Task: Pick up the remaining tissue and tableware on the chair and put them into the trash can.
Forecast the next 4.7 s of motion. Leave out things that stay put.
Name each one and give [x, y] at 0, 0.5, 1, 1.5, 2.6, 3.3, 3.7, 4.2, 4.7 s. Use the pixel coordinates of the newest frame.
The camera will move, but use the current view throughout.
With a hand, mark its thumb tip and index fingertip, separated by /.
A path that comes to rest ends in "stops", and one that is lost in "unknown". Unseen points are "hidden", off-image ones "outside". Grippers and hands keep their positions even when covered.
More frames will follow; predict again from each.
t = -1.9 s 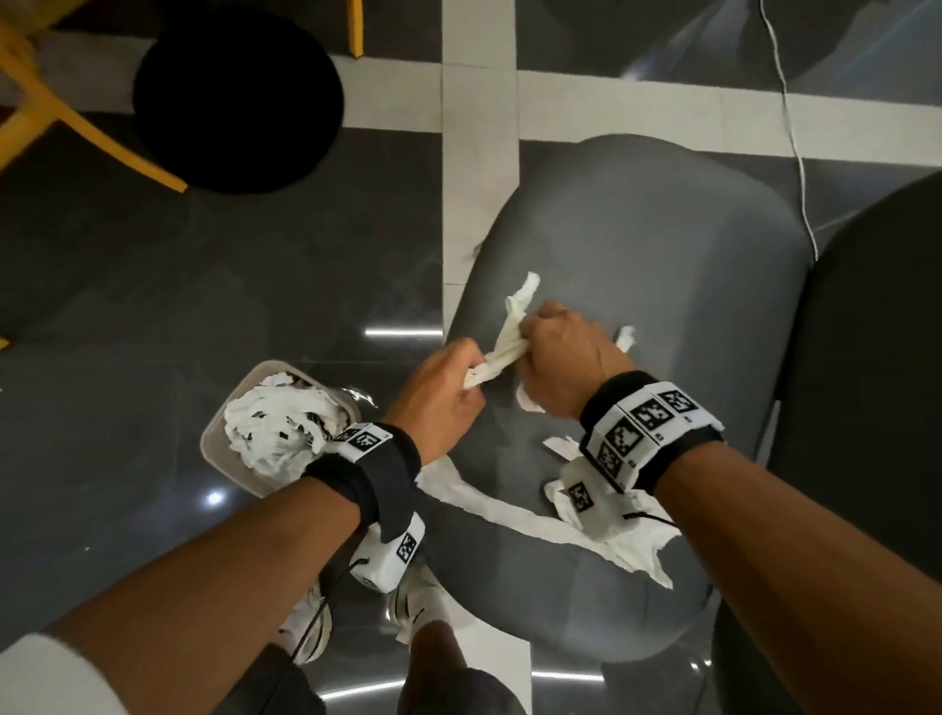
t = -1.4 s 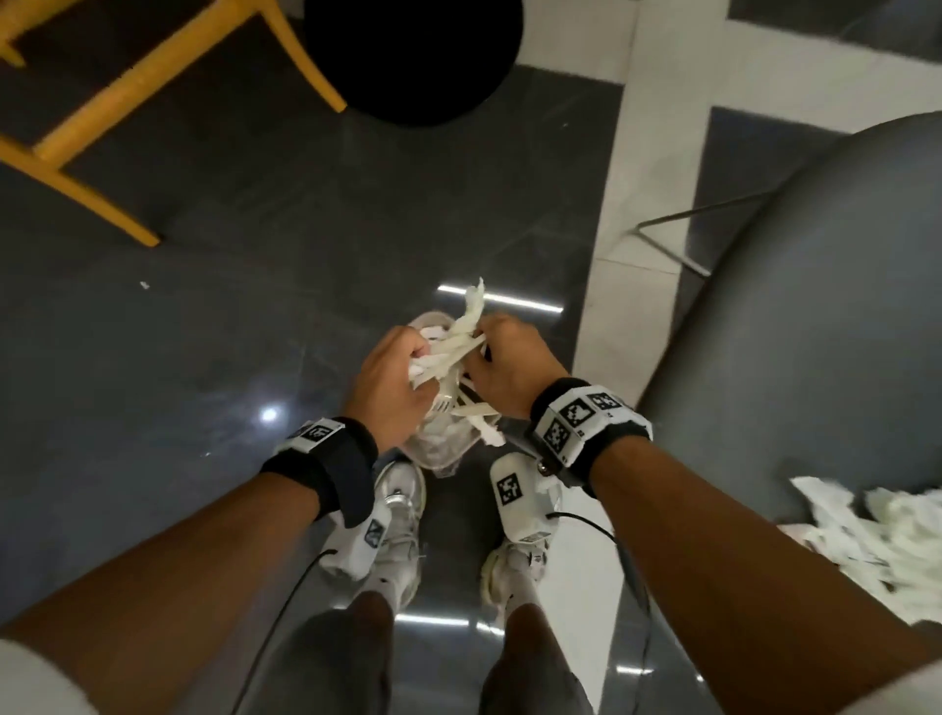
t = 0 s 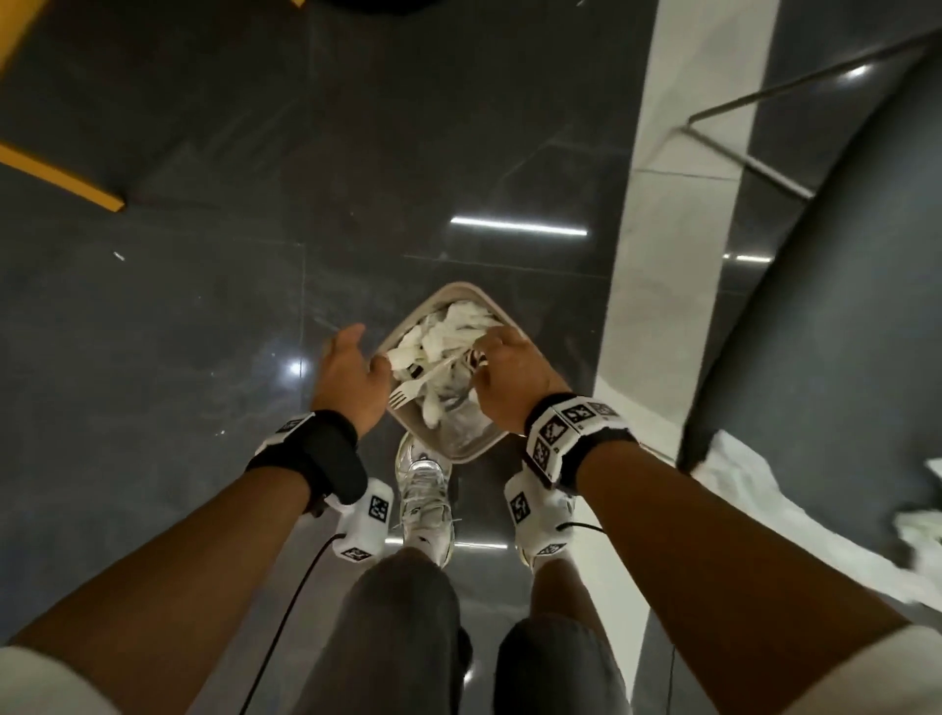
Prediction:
white plastic fork and tableware: [424, 380] [433, 399] [443, 418] [443, 418] hidden hidden hidden hidden hidden
crumpled white tissue bunch with long strip: [916, 553] [916, 553] [934, 557] [851, 516] [450, 381] [438, 391] [448, 377] [443, 370] [456, 373]
left hand: [379, 354]/[364, 328] [863, 559]/[900, 433] [886, 529]/[937, 522] [896, 523]/[918, 500] [392, 363]/[395, 329] [382, 370]/[395, 343] [380, 376]/[387, 352] [372, 367]/[369, 342] [222, 517]/[259, 473]
right hand: [479, 369]/[478, 341] outside outside [875, 522]/[873, 474] [464, 396]/[475, 363] [429, 433]/[439, 349] [454, 346]/[451, 317] [470, 394]/[445, 349] [569, 605]/[553, 576]

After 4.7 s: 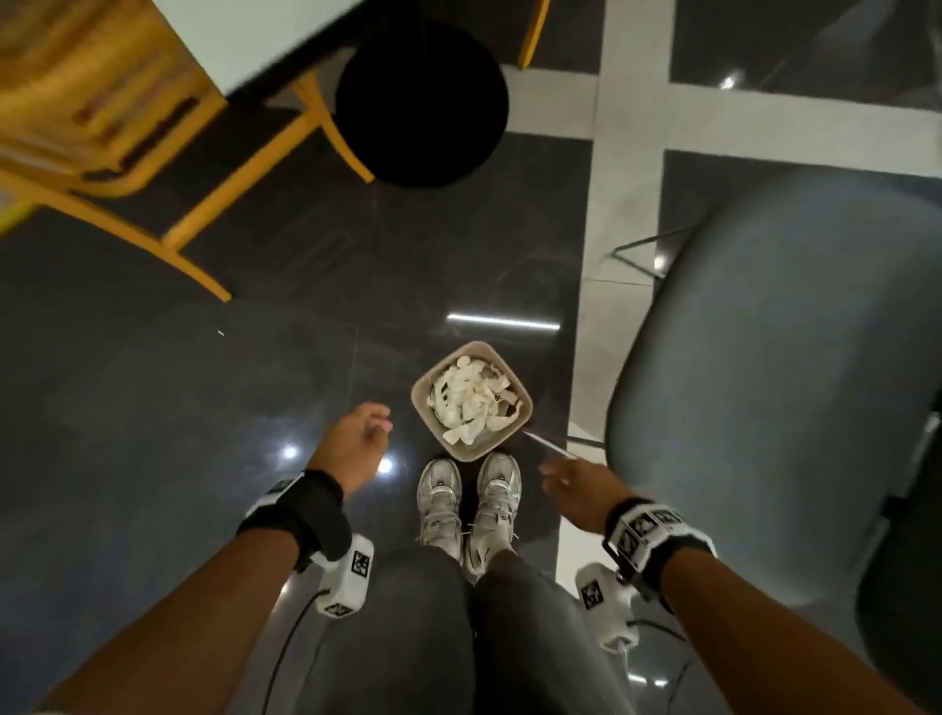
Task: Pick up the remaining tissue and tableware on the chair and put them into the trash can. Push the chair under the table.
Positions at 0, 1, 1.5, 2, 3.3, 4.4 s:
left hand: [381, 433]/[392, 419] outside outside outside unknown
right hand: [548, 480]/[540, 479] outside outside outside outside unknown

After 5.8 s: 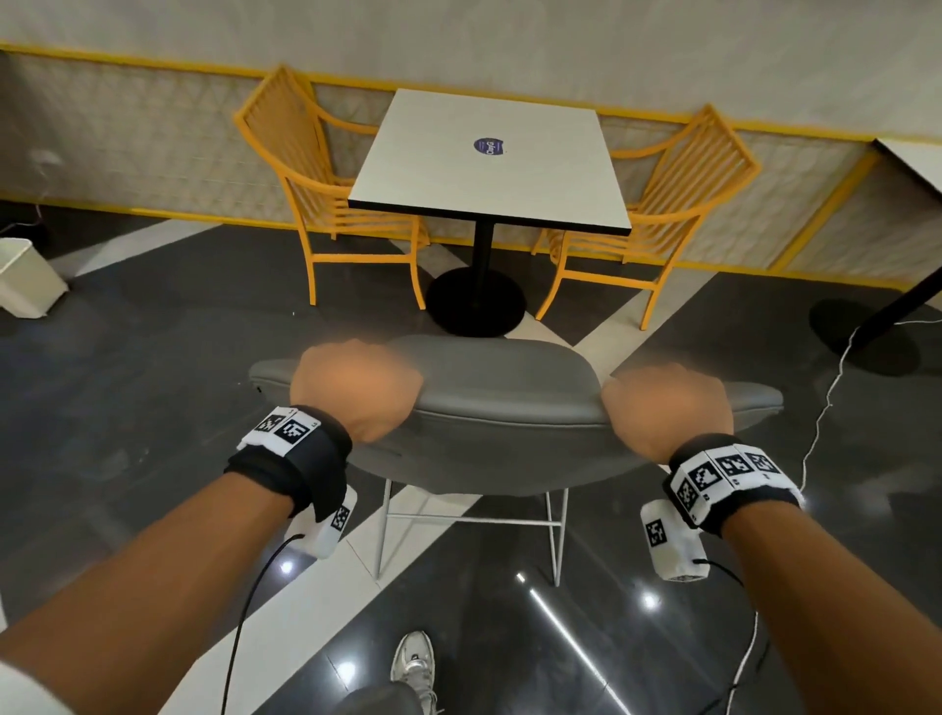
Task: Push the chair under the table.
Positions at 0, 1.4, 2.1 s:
gray padded chair: [500, 420] [503, 239] [505, 195]
left hand: [398, 369]/[370, 398] [435, 184]/[416, 206] [445, 136]/[430, 155]
right hand: [613, 380]/[641, 419] [577, 198]/[594, 226] [569, 148]/[585, 172]

